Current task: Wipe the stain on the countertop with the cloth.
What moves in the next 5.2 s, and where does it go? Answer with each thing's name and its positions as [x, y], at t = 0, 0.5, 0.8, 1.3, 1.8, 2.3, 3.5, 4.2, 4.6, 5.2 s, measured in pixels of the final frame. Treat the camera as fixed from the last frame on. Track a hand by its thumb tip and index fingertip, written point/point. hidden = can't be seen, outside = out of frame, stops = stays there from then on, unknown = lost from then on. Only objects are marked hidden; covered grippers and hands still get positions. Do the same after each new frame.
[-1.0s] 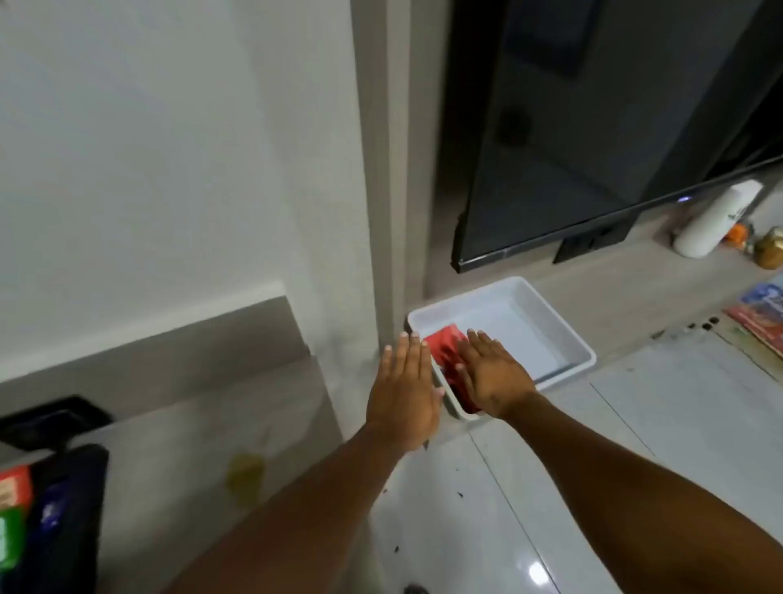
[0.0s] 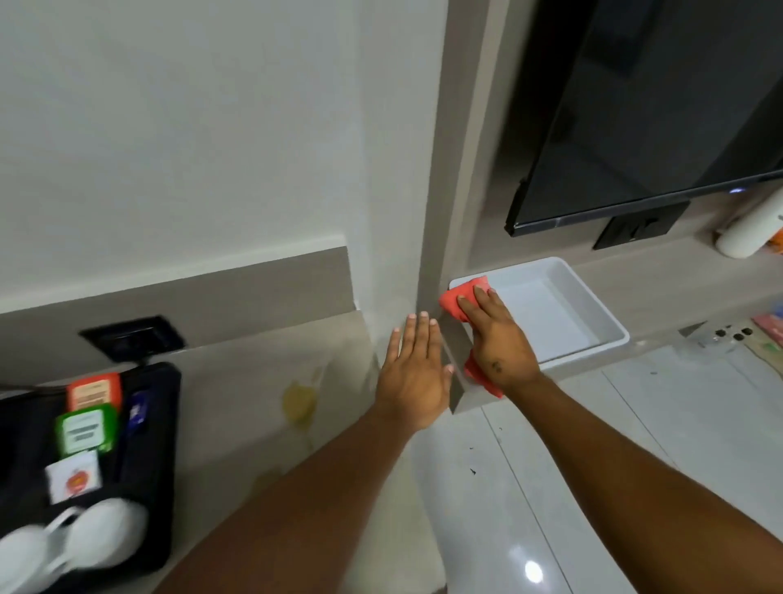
red cloth: [470, 323] [347, 562] [351, 553] [352, 472] [325, 394] [289, 379] [282, 494] [288, 570] [324, 578] [371, 497]
left hand: [448, 363]/[431, 320] outside/[207, 537] outside/[198, 556] outside/[200, 552] outside/[200, 552] outside/[201, 551] outside/[197, 553] outside outside [295, 573]/[271, 502]
right hand: [467, 339]/[463, 292] [341, 556]/[359, 505] [340, 527]/[366, 487] [341, 450]/[351, 423] [315, 382]/[313, 364] [273, 373]/[264, 357] [266, 498]/[252, 488] [264, 558]/[261, 530] [311, 572]/[301, 542] [361, 486]/[359, 455]

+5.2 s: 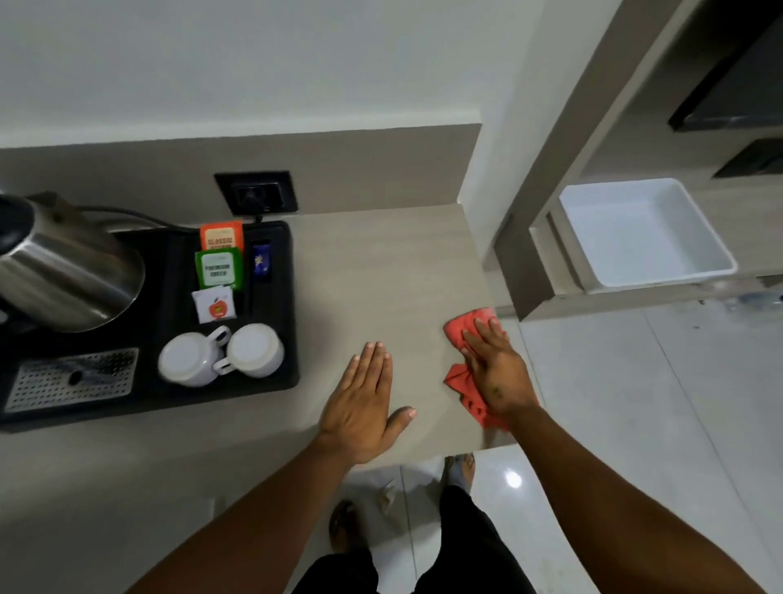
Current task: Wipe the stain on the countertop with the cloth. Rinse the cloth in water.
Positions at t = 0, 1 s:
red cloth: [473, 364] [599, 238]
left hand: [414, 406]/[386, 353] [593, 246]/[575, 211]
right hand: [466, 354]/[464, 329] [594, 222]/[593, 218]

